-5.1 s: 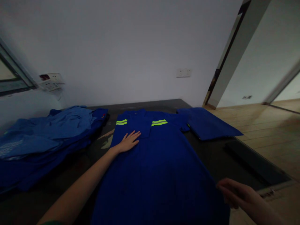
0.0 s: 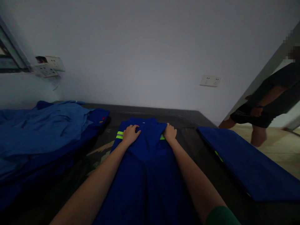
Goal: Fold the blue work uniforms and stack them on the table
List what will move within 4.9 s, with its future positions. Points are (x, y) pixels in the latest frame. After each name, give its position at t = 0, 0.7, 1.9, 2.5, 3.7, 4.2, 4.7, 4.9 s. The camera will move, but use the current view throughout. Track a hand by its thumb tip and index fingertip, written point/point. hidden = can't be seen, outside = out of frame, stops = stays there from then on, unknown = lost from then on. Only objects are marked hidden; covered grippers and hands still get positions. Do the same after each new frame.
blue work jacket with neon yellow stripes: (147, 169) (146, 172) (146, 177) (145, 177) (144, 202) stops
left hand: (140, 130)/(139, 127) (132, 125)/(132, 117) (130, 137)/(131, 130) (138, 135)/(130, 120) (134, 144)/(134, 137) (133, 158)/(134, 149) (142, 172)/(148, 158) (141, 173)/(150, 163)
right hand: (167, 127)/(166, 126) (167, 127)/(168, 126) (158, 129)/(159, 127) (158, 128)/(158, 125) (149, 177)/(151, 171) (152, 175)/(149, 170) (153, 176)/(150, 166) (152, 177)/(149, 168)

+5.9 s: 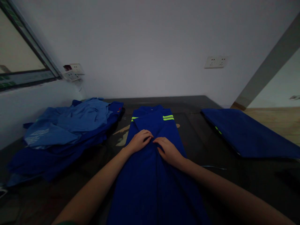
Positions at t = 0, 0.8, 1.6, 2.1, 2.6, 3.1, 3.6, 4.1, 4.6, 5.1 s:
blue work jacket with neon yellow stripes: (155, 156) (155, 164) (158, 187) (158, 192) (161, 203) (162, 202) (162, 210) (159, 183) (159, 188) (160, 197)
left hand: (151, 138)/(154, 138) (155, 140)/(154, 140) (158, 150)/(160, 140) (117, 205)/(106, 214) outside outside outside (158, 156)/(155, 141) (158, 183)/(170, 181) outside
right hand: (159, 147)/(152, 143) (161, 183)/(155, 168) outside outside outside outside outside (186, 167)/(184, 157) (179, 173)/(174, 161) (198, 200)/(207, 202)

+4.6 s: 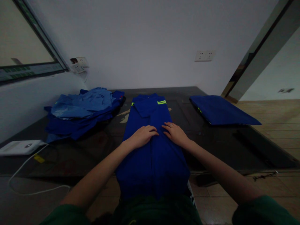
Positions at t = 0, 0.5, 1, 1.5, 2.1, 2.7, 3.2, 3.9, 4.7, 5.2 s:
left hand: (150, 135)/(158, 134) (156, 154)/(159, 155) (158, 152)/(158, 153) (154, 160)/(158, 158) (159, 172)/(159, 173) (158, 187)/(156, 189) (158, 192)/(159, 195) (156, 196)/(153, 197) (155, 143)/(152, 130) (155, 163)/(162, 149)
right hand: (165, 132)/(162, 127) (174, 143)/(180, 145) (176, 135)/(179, 136) (174, 142)/(178, 134) (176, 145)/(175, 138) (182, 167)/(180, 164) (181, 166)/(179, 162) (150, 121)/(150, 115) stops

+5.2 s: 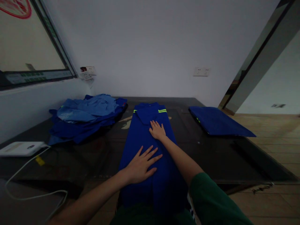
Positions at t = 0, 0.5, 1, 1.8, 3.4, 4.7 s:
blue work jacket with neon yellow stripes: (151, 149) (151, 149) (152, 149) (152, 148) (164, 150) (154, 146)
left hand: (155, 170)/(163, 156) (154, 176)/(162, 162) (146, 198)/(158, 187) (124, 178)/(137, 177) (134, 110)/(134, 107) (135, 120)/(133, 120)
right hand: (150, 128)/(151, 121) (149, 130)/(149, 123) (142, 149)/(141, 139) (184, 177)/(170, 171) (204, 114)/(192, 111) (169, 120)/(168, 115)

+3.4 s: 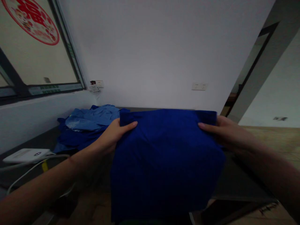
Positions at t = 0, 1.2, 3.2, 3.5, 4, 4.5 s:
blue work jacket with neon yellow stripes: (165, 159) (155, 157) stops
left hand: (139, 122)/(138, 119) (137, 130)/(136, 130) (137, 134)/(136, 136) (136, 134)/(135, 135) (136, 136)/(133, 134) (138, 129)/(136, 130)
right hand: (199, 127)/(189, 124) (170, 131)/(169, 126) (173, 137)/(171, 132) (173, 137)/(171, 134) (172, 139)/(171, 136) (172, 133)/(171, 130)

